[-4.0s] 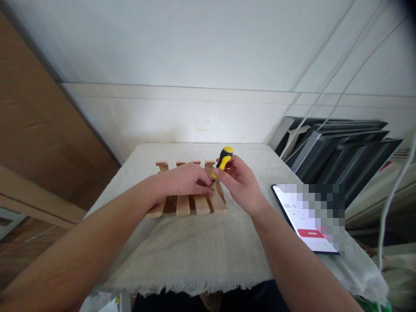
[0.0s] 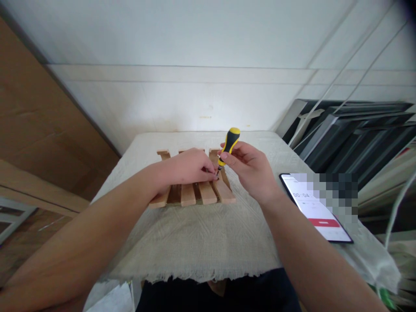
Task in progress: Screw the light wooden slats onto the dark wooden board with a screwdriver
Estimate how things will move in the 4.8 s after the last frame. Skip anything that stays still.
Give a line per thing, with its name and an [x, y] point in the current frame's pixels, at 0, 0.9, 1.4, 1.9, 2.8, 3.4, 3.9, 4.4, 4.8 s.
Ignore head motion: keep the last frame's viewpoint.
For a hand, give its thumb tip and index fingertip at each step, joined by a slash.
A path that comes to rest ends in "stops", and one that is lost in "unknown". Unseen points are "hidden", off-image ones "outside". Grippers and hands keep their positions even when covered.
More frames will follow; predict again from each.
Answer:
left hand: [216, 179]/[210, 184] [223, 167]/[216, 172] [224, 168]/[216, 174] [224, 178]/[215, 176] [215, 179]/[211, 188] [216, 180]/[212, 187] stops

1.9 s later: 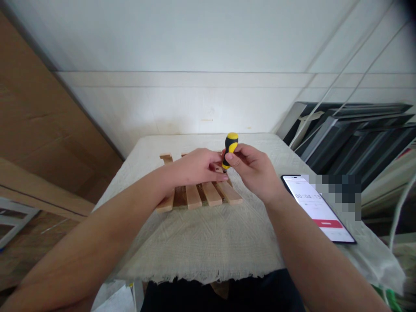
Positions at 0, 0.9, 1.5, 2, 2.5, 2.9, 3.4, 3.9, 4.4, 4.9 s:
left hand: [228, 180]/[219, 178] [218, 181]/[215, 189] [219, 182]/[216, 189] [219, 182]/[215, 189] [218, 182]/[214, 189] [218, 182]/[217, 188] [218, 182]/[215, 189] [217, 181]/[214, 189] [217, 182]/[211, 189] [217, 182]/[209, 189]
right hand: [224, 156]/[222, 156] [220, 157]/[227, 154] [228, 152]/[226, 153] [227, 152]/[230, 156] [218, 158]/[226, 154] [216, 158]/[223, 155] [225, 155]/[225, 162] [215, 159]/[227, 159] [219, 159]/[226, 161] [220, 158]/[225, 164]

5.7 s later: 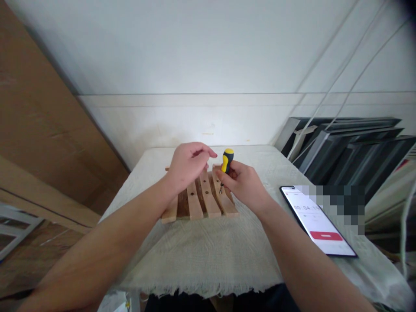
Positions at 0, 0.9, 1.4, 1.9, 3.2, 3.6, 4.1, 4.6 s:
yellow and black screwdriver: [226, 164] [224, 165] [221, 164] [226, 164] [231, 167] [231, 165] [237, 169] [232, 165]
left hand: [209, 158]/[216, 160] [231, 169]/[225, 168] [231, 171]/[226, 162] [232, 170]/[224, 171] [232, 175]/[225, 182] [233, 173]/[226, 177] [232, 175]/[235, 180] [232, 172]/[228, 174]
right hand: [217, 172]/[221, 178] [219, 179]/[221, 179] [220, 179]/[216, 179] [221, 178]/[219, 177] [223, 181]/[223, 177] [221, 181]/[226, 179] [223, 182]/[225, 180] [219, 179]/[223, 181]

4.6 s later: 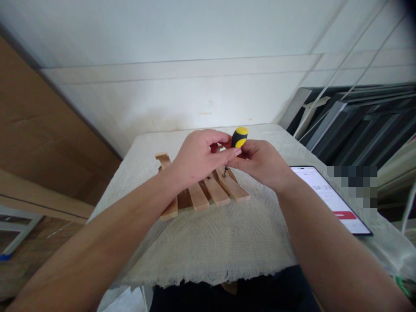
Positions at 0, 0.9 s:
yellow and black screwdriver: [237, 143] [228, 143]
left hand: [238, 151]/[233, 154] [235, 147]/[228, 140]

